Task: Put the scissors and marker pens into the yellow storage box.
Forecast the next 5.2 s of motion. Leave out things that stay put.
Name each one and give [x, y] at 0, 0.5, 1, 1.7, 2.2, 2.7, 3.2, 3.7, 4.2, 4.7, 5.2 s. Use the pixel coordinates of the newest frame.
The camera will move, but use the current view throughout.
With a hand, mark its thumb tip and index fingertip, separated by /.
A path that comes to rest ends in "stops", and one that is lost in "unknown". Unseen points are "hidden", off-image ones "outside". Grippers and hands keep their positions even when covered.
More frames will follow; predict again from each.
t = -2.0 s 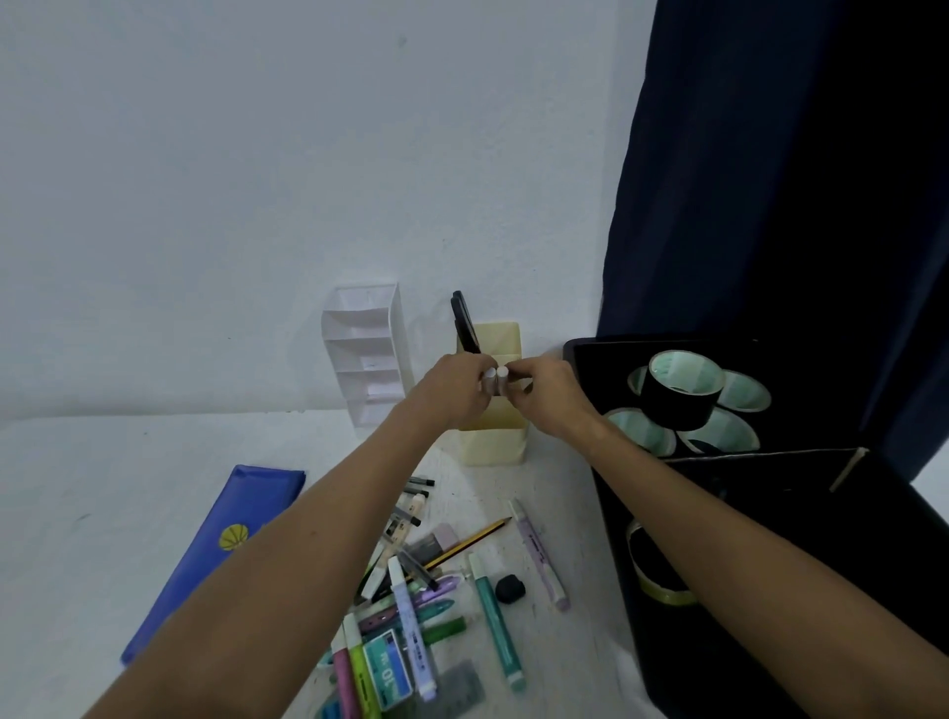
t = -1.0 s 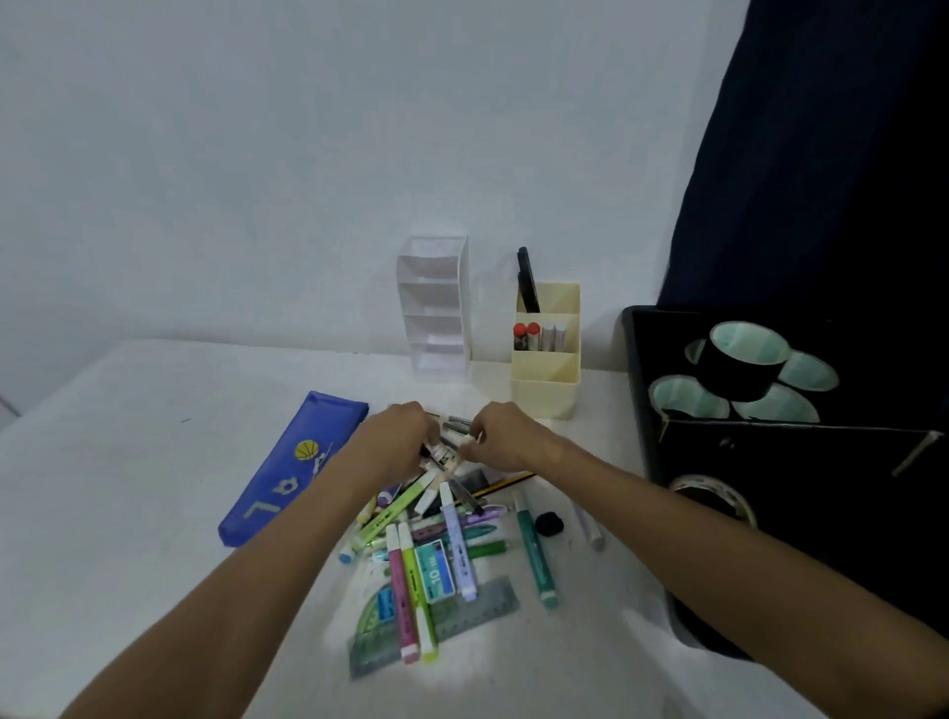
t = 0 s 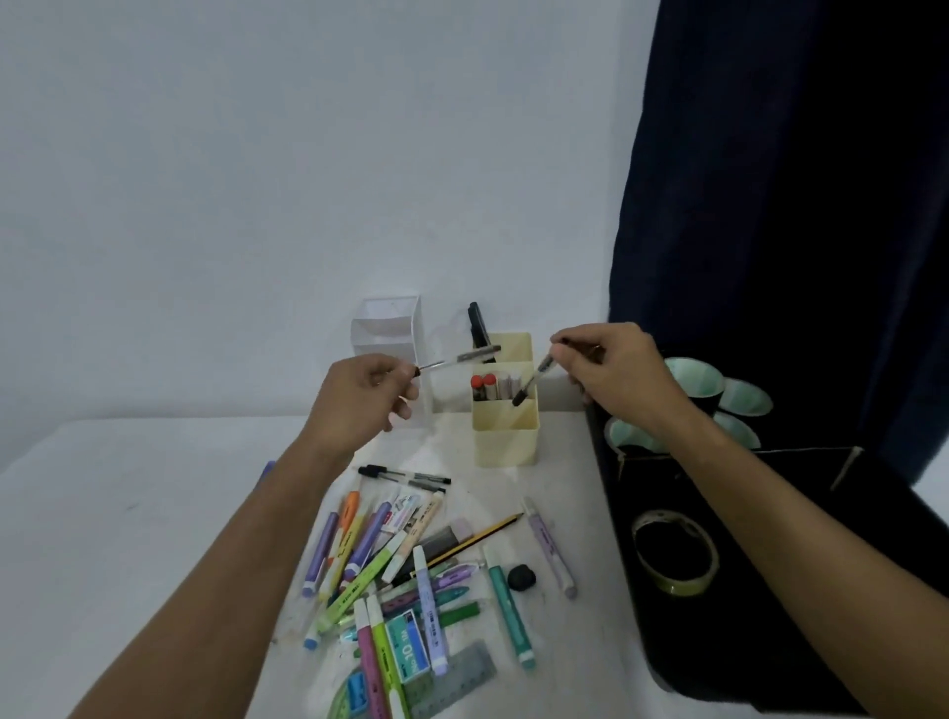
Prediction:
black-capped clear pen: [457, 359] [440, 364] [479, 398] [473, 414] stops
black-capped clear pen: [537, 374] [524, 380] [509, 406] [483, 410] [483, 414] stops
black-capped clear pen: [403, 479] [403, 479] [403, 479] [403, 479] [403, 479] [411, 472] [389, 445] [465, 341] [494, 397] [488, 411] [499, 415]
black-capped clear pen: [411, 474] [411, 474] [411, 474] [411, 474] [411, 474] [430, 477] [420, 468] [542, 350] [516, 406] [502, 413] [510, 415]
left hand: [408, 364]/[416, 374] [482, 379]/[483, 385] [485, 413]/[478, 412] [462, 424]/[471, 411] [397, 442]/[407, 432] [415, 478]/[423, 472] [379, 455]/[398, 439] [470, 333]/[461, 324] [499, 404]/[497, 391] [482, 428]/[483, 394] [491, 429]/[491, 407]
right hand: [557, 345]/[549, 345] [537, 355]/[533, 352] [511, 390]/[507, 395] [477, 412]/[479, 391] [430, 439]/[421, 427] [446, 482]/[443, 485] [447, 471]/[444, 463] [556, 326]/[551, 312] [518, 395]/[513, 388] [505, 423]/[496, 393] [513, 424]/[507, 400]

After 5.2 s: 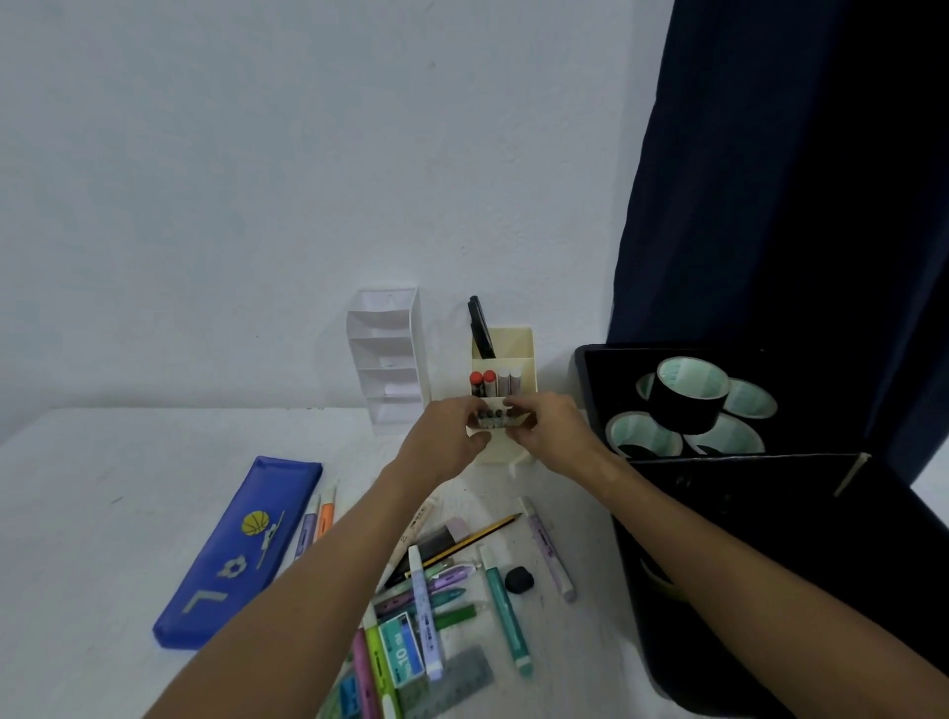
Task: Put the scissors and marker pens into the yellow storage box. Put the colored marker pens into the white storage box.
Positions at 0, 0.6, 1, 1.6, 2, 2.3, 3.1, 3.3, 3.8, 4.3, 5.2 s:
purple highlighter: [307, 531] [307, 531] [307, 531] [307, 531] [290, 545] [286, 489] [332, 325] [336, 326] [343, 331] [349, 331] [351, 333]
purple highlighter: [355, 543] [355, 543] [355, 543] [358, 507] [362, 509] [362, 460] [375, 322] [373, 328] [368, 333] stops
left hand: [488, 429]/[488, 407] [375, 421]/[377, 398] [290, 564]/[270, 580] [283, 552]/[271, 569] [309, 572]/[279, 570] [283, 488]/[276, 504] [333, 324]/[336, 323] [337, 326]/[339, 323] [341, 335]/[341, 348] [356, 332]/[350, 338] [309, 546]/[293, 565]
right hand: [511, 425]/[505, 400] [412, 436]/[403, 421] [341, 540]/[353, 525] [349, 531]/[357, 506] [381, 480]/[368, 496] [373, 457]/[373, 453] [392, 324]/[376, 319] [377, 322]/[376, 324] [371, 331]/[372, 341] [376, 338]/[368, 341] [328, 558]/[326, 555]

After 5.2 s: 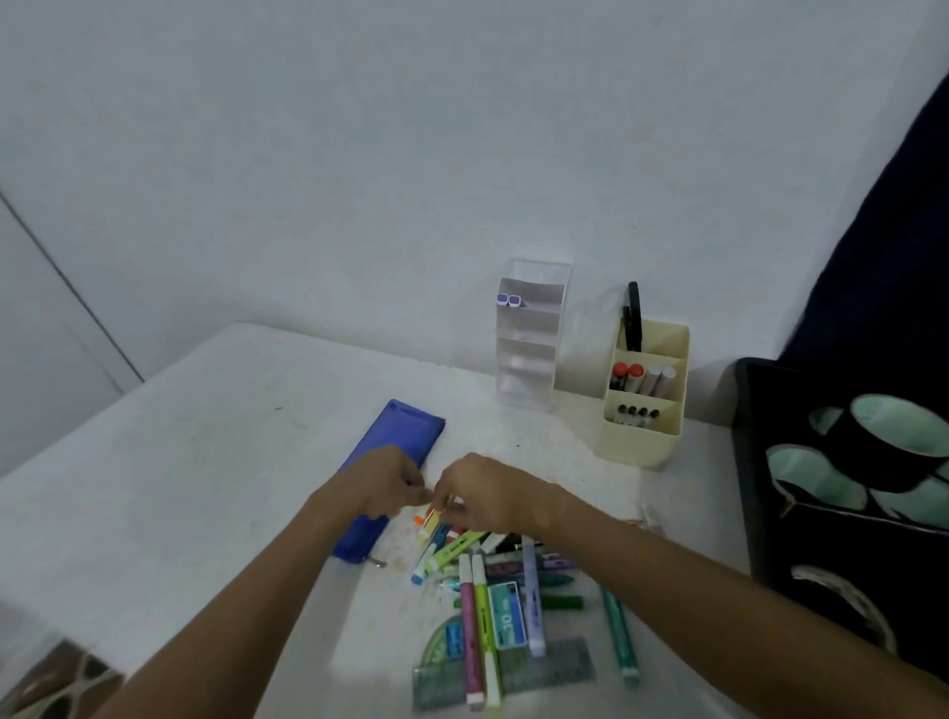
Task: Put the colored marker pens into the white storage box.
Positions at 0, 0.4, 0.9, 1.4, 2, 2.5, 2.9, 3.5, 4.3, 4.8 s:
orange highlighter: [423, 517] [414, 511] [418, 483] [480, 294] [518, 291] [522, 301] stops
pale yellow highlighter: [432, 522] [433, 522] [439, 510] [540, 293] [544, 295] [533, 305] stops
blue highlighter: [430, 553] [430, 553] [430, 553] [430, 553] [430, 553] [430, 553] [430, 553] [430, 553] [447, 531] [434, 454]
coral red highlighter: [471, 506] [471, 506] [471, 506] [471, 506] [471, 506] [471, 506] [471, 506] [471, 506] [472, 497] [488, 433]
left hand: [431, 493]/[414, 506] [409, 505]/[392, 528] [400, 477]/[393, 497] [477, 288]/[468, 287] [528, 294]/[505, 304] [526, 306]/[528, 301] [525, 307]/[524, 294] [508, 337]/[511, 289] [429, 546]/[407, 560] [416, 441]/[416, 446]
right hand: [448, 509]/[444, 506] [441, 514]/[427, 501] [444, 505]/[429, 491] [544, 289]/[541, 273] [547, 298]/[528, 293] [542, 308]/[519, 293] [549, 315]/[532, 305] [537, 329]/[526, 296] [455, 507]/[477, 515] [486, 443]/[485, 450]

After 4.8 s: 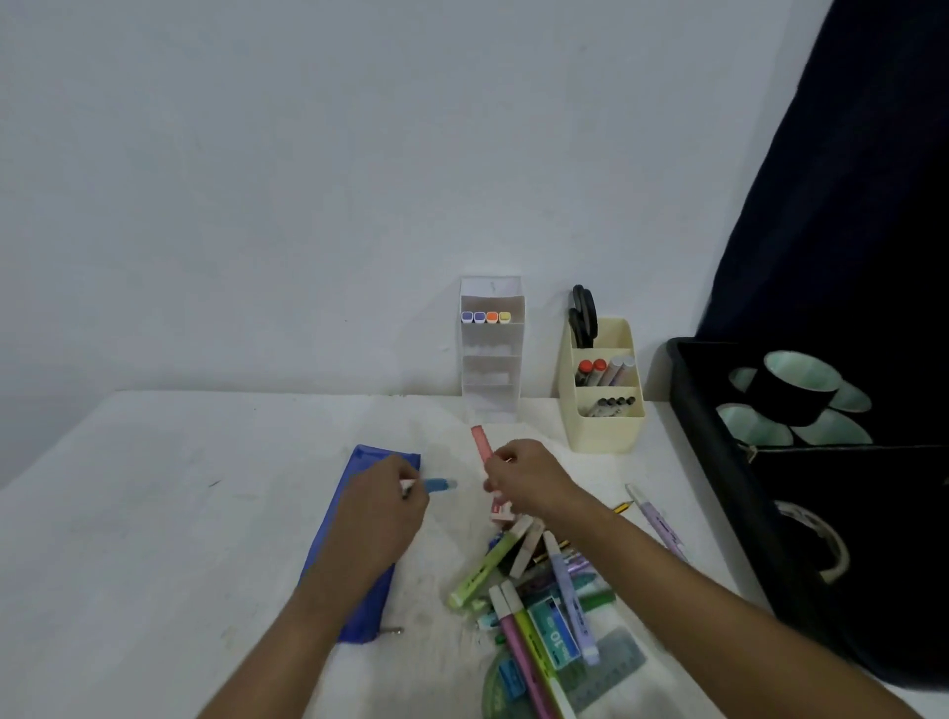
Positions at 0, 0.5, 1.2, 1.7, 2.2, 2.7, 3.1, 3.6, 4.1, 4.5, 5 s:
blue highlighter: [432, 485] [458, 333] [466, 350] stops
coral red highlighter: [485, 449] [514, 343] [485, 353] stops
light green highlighter: [489, 563] [489, 563] [489, 563] [489, 563] [489, 563] [489, 563] [502, 545] [477, 477] [489, 344] stops
beige highlighter: [526, 549] [526, 549] [526, 549] [526, 549] [526, 549] [526, 549] [533, 529] [540, 498] [540, 332] [514, 340] [505, 349]
left hand: [418, 475]/[417, 481] [452, 335]/[454, 319] [469, 351]/[469, 346] [469, 347]/[469, 340] [467, 342]/[466, 342] [475, 438]/[470, 416] [489, 570]/[479, 556] [456, 493]/[464, 503] [478, 330]/[474, 344] [502, 334]/[490, 330] [491, 345]/[489, 345]
right hand: [489, 459]/[485, 467] [517, 350]/[517, 344] [477, 355]/[476, 349] [479, 348]/[476, 346] [480, 351]/[476, 349] [510, 431]/[506, 407] [569, 501]/[540, 483] [562, 468]/[547, 463] [550, 326]/[552, 329] [516, 342]/[512, 333] [502, 352]/[500, 350]

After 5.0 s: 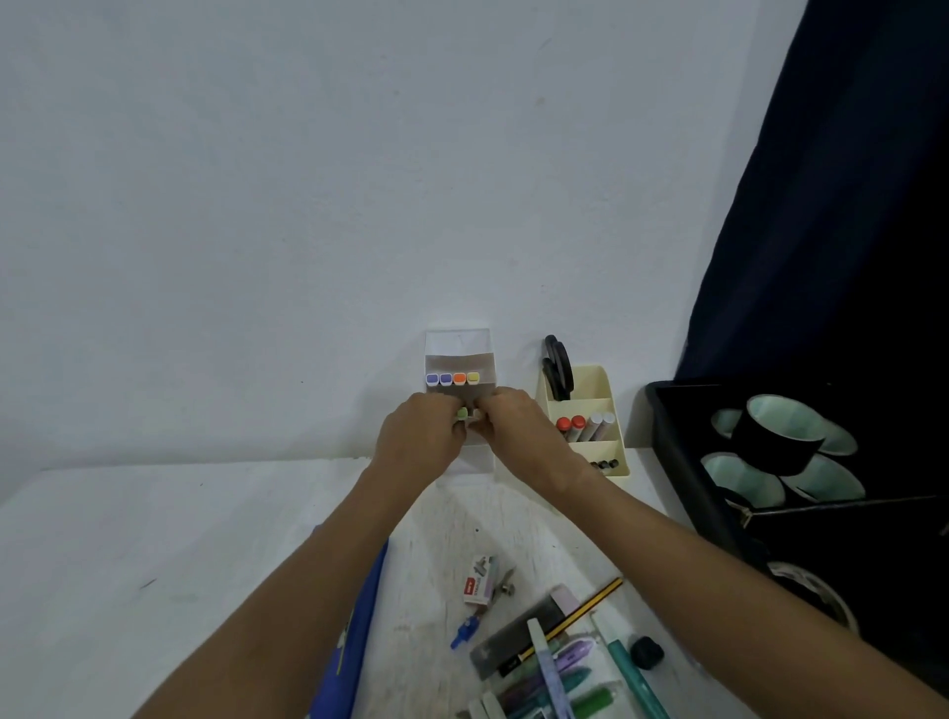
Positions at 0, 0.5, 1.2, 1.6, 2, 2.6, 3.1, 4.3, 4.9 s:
magenta highlighter: outside outside outside outside outside [431, 597] [431, 451] [438, 445] [440, 445]
lavender blue highlighter: [549, 672] [549, 672] [549, 672] [549, 672] [552, 664] [518, 537] [479, 446] [453, 442] [453, 444]
left hand: [460, 409]/[459, 408] [456, 409]/[455, 407] [469, 476]/[464, 423] [486, 688]/[478, 657] outside [427, 498]/[430, 511] [437, 440]/[428, 441] [442, 446]/[440, 440] [437, 448]/[438, 440]
right hand: [472, 417]/[470, 413] [478, 413]/[473, 413] [481, 463]/[475, 427] [558, 711]/[571, 699] outside [559, 568]/[536, 566] [483, 457]/[474, 461] [453, 452]/[444, 437] [455, 448]/[444, 434]

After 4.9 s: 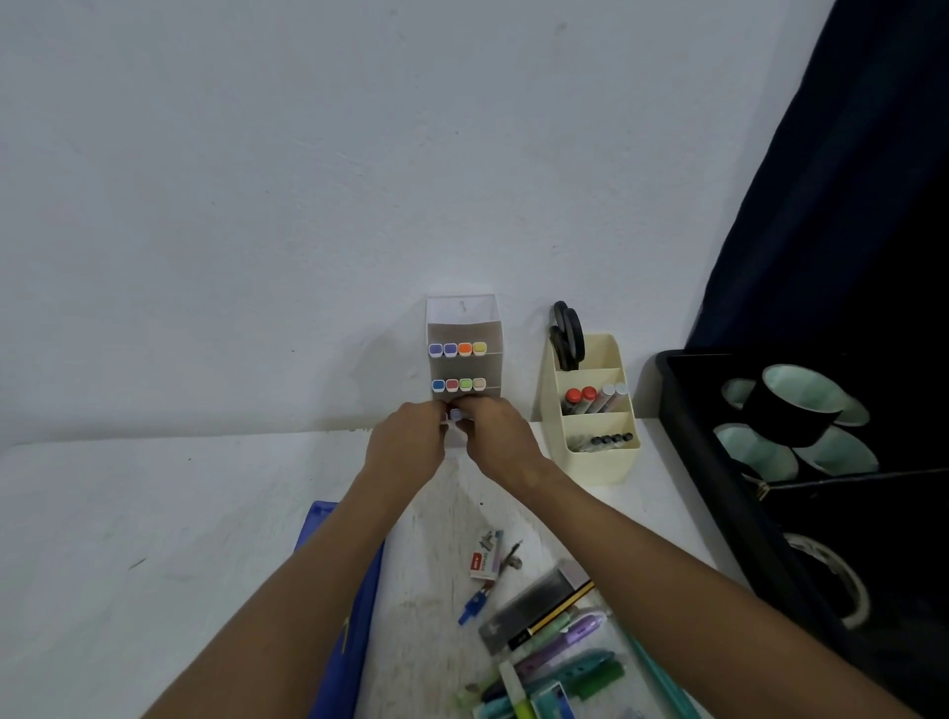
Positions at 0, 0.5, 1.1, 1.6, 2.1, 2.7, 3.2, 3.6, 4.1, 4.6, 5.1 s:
neon yellow-green highlighter: [516, 694] [516, 694] [516, 694] [516, 694] [516, 694] [520, 707] [480, 558] [458, 422] [464, 410] [460, 421] [460, 417]
teal highlighter: [662, 681] [662, 681] [662, 681] [662, 681] [647, 650] [646, 656] [600, 595] [557, 466] [496, 418] [487, 415] [484, 415]
left hand: [439, 421]/[440, 412] [443, 418]/[439, 408] [444, 419]/[441, 411] [476, 481]/[473, 454] [537, 673]/[484, 677] [532, 663]/[506, 717] [473, 523]/[477, 552] [463, 451]/[462, 470] [463, 418]/[464, 400] [480, 418]/[472, 407] [465, 425]/[450, 411]
right hand: [459, 421]/[447, 406] [460, 427]/[450, 409] [457, 421]/[449, 410] [526, 482]/[509, 463] [636, 681]/[649, 675] [643, 662]/[646, 659] [606, 610]/[602, 578] [560, 464]/[554, 448] [488, 424]/[488, 411] [485, 425]/[480, 414] [483, 421]/[478, 408]

